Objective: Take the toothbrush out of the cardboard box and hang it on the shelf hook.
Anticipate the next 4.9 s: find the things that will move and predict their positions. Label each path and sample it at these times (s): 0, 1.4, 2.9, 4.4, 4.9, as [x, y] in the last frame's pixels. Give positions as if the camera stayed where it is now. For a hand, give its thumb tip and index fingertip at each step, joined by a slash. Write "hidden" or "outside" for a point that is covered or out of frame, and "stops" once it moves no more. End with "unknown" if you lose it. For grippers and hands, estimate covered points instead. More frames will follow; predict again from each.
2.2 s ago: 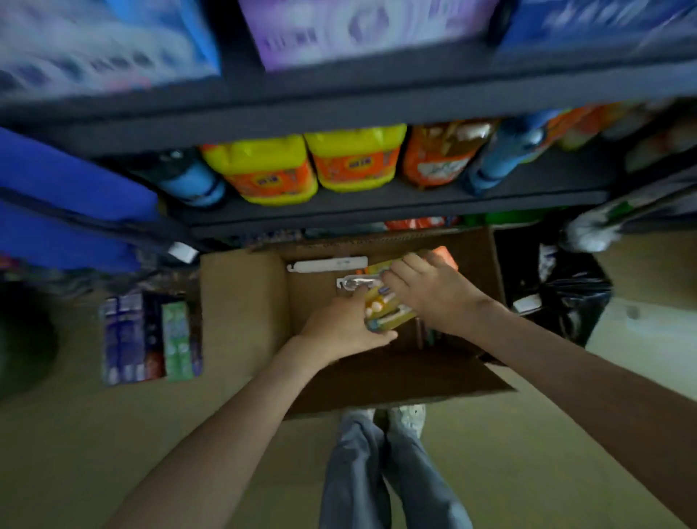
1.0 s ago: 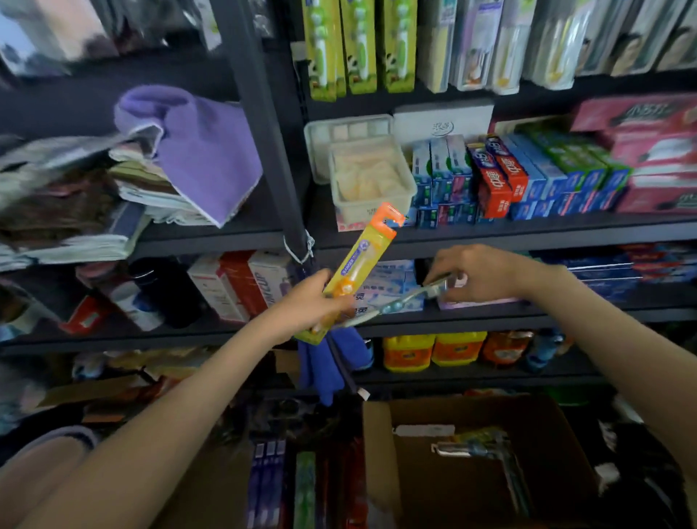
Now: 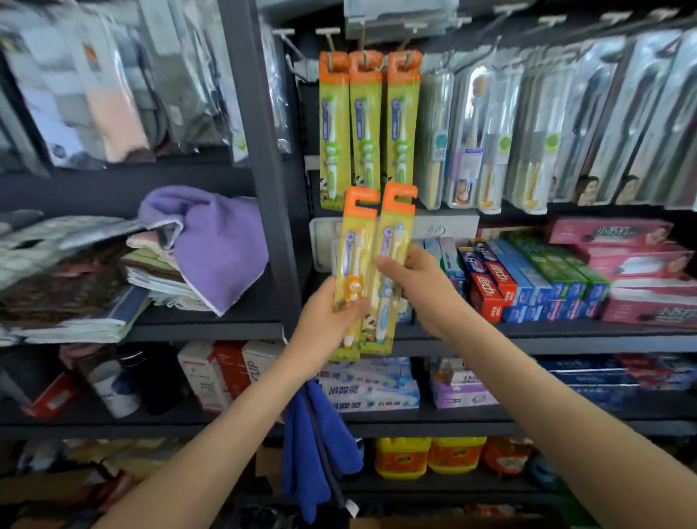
yellow pack with orange toothbrush: [353, 273] [321, 135] [405, 108] stops
yellow pack with blue toothbrush: [389, 269] [367, 132] stops
left hand: [367, 295]/[366, 281] [343, 157]/[340, 157] [369, 158]/[349, 101] outside outside
right hand: [378, 257]/[376, 245] [370, 122]/[393, 102] [387, 140]/[422, 102] outside outside

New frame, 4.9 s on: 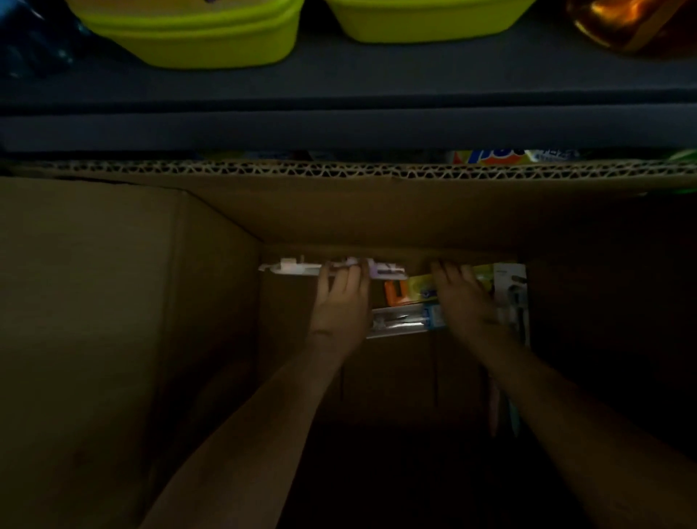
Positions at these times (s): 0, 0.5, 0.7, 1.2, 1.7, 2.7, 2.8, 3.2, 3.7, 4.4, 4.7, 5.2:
yellow pack with green toothbrush: [433, 285] [428, 302] [433, 303] [397, 296] [395, 342] hidden hidden hidden hidden hidden hidden hidden
clear toothbrush case with purple label: [333, 268] [335, 301] [330, 298] [329, 290] stops
left hand: [362, 319]/[355, 269] [338, 304]/[346, 279] [327, 307]/[336, 275] [428, 369]/[401, 298] [398, 374]/[401, 334] unknown
right hand: [447, 289]/[434, 253] [444, 299]/[427, 274] [453, 311]/[437, 284] [384, 293]/[407, 274] [402, 340]/[428, 308] unknown

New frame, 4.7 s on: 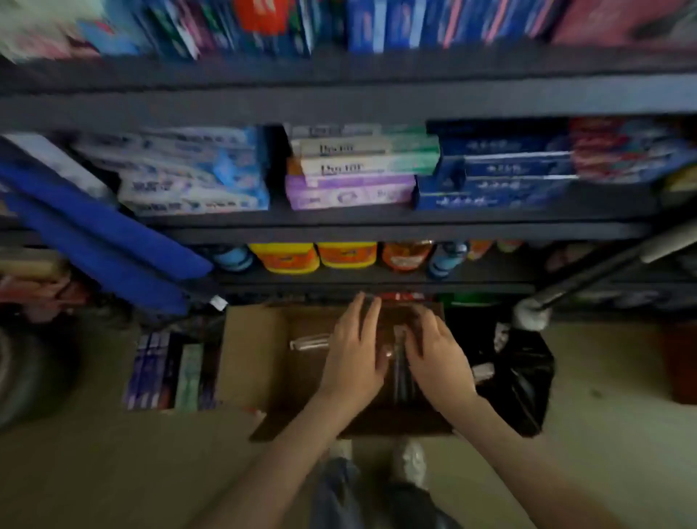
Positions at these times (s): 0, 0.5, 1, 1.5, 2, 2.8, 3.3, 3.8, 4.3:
teal toothbrush in slim clear case: hidden hidden hidden [380, 353] [455, 250] hidden hidden hidden hidden
pink toothbrush in slim clear case: hidden hidden [391, 371] [390, 354] [514, 252] hidden hidden hidden hidden
left hand: [386, 347]/[377, 295] [364, 383]/[362, 354] [364, 381]/[361, 353] [383, 362]/[386, 353] [448, 269]/[466, 254] unknown
right hand: [407, 333]/[411, 307] [392, 375]/[401, 348] [387, 371]/[395, 361] [371, 345]/[371, 338] [460, 230]/[460, 215] unknown

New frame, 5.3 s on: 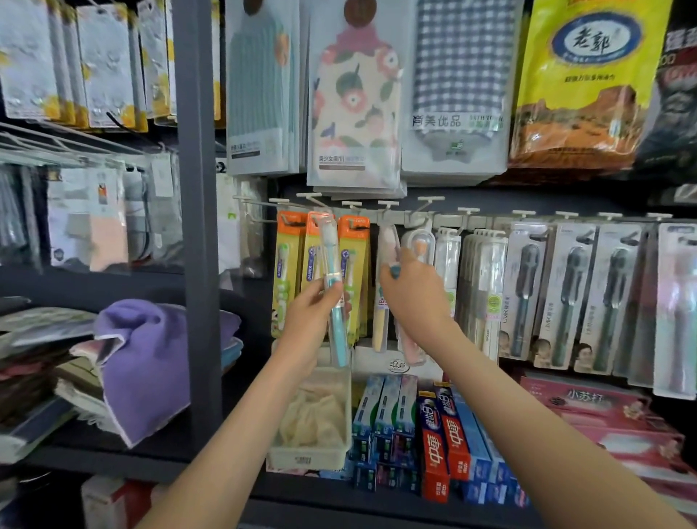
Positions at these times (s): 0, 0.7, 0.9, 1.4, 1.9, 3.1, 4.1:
teal toothbrush in slim clear case: [334, 290] [342, 287] [336, 287] [332, 289] [331, 296] [341, 320] [338, 319]
pink toothbrush in slim clear case: [399, 290] [384, 289] [388, 294] [390, 291] [390, 288] [386, 290] [380, 285]
left hand: [340, 282]/[348, 279] [349, 280]/[355, 278] [342, 283]/[346, 280] [337, 287]/[343, 283] [337, 292]/[344, 286] [350, 318]/[357, 316] [346, 315]/[353, 313]
right hand: [389, 261]/[394, 255] [379, 263]/[389, 262] [378, 270]/[388, 260] [386, 272]/[395, 250] [381, 274]/[392, 255] [372, 291]/[389, 299] [372, 290]/[384, 295]

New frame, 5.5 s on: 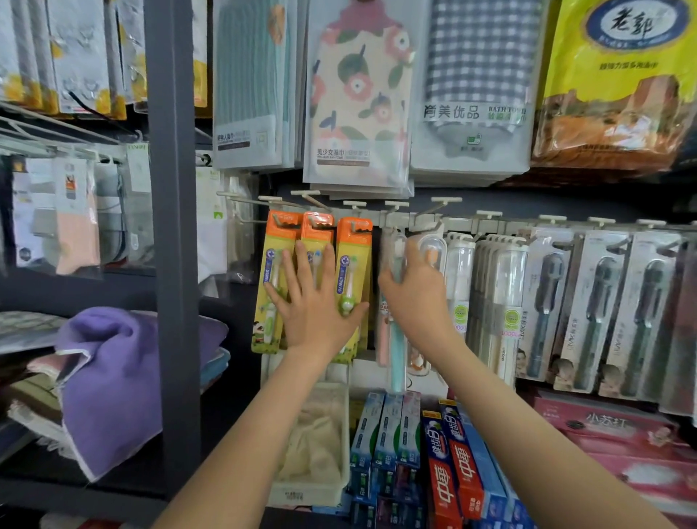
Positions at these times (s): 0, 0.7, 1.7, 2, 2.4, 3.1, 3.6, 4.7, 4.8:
teal toothbrush in slim clear case: [397, 311] [378, 302] hidden hidden hidden hidden hidden [395, 285] [395, 285]
clear toothbrush case with purple label: hidden hidden outside outside outside outside outside [451, 517] [436, 455]
clear toothbrush case with blue label: hidden hidden outside outside outside outside outside outside [387, 496]
left hand: [368, 298]/[322, 242] [364, 301]/[328, 249] outside outside outside outside outside outside [406, 502]/[379, 499]
right hand: [387, 268]/[405, 236] [372, 281]/[407, 243] outside outside outside outside outside outside [436, 520]/[454, 450]

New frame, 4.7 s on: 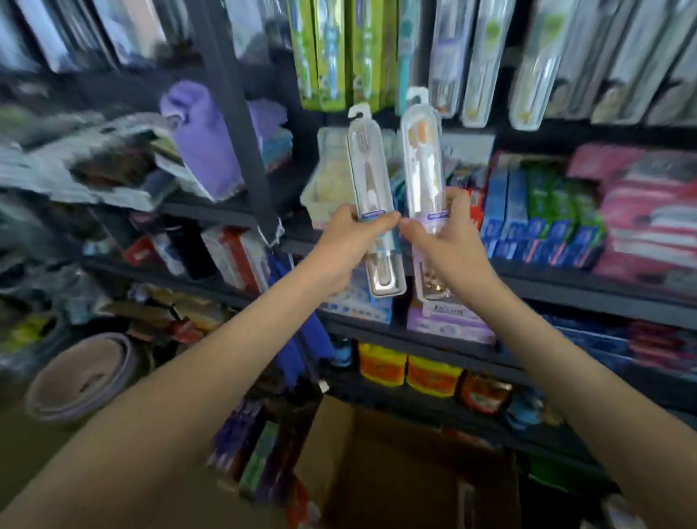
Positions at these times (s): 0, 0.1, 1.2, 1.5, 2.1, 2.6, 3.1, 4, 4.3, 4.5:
clear toothbrush case with purple label: [426, 196] [417, 150] [437, 16] [461, 4] [453, 16] [455, 2] [466, 26] [451, 21] [430, 2] outside
clear toothbrush case with blue label: [376, 203] [360, 155] [355, 25] [379, 26] [380, 31] [369, 35] [374, 40] [368, 39] [373, 37] [393, 22]
left hand: [398, 213]/[378, 220] [384, 174]/[368, 177] [383, 32]/[365, 34] [407, 32]/[379, 29] [407, 43]/[388, 37] [396, 50]/[379, 50] [399, 53]/[377, 56] [395, 54]/[374, 55] [405, 58]/[385, 55] [417, 58]/[405, 33]
right hand: [402, 217]/[429, 195] [394, 170]/[424, 134] [411, 23]/outside [432, 6]/outside [433, 21]/outside [429, 16]/outside [441, 38]/outside [428, 30]/outside outside outside

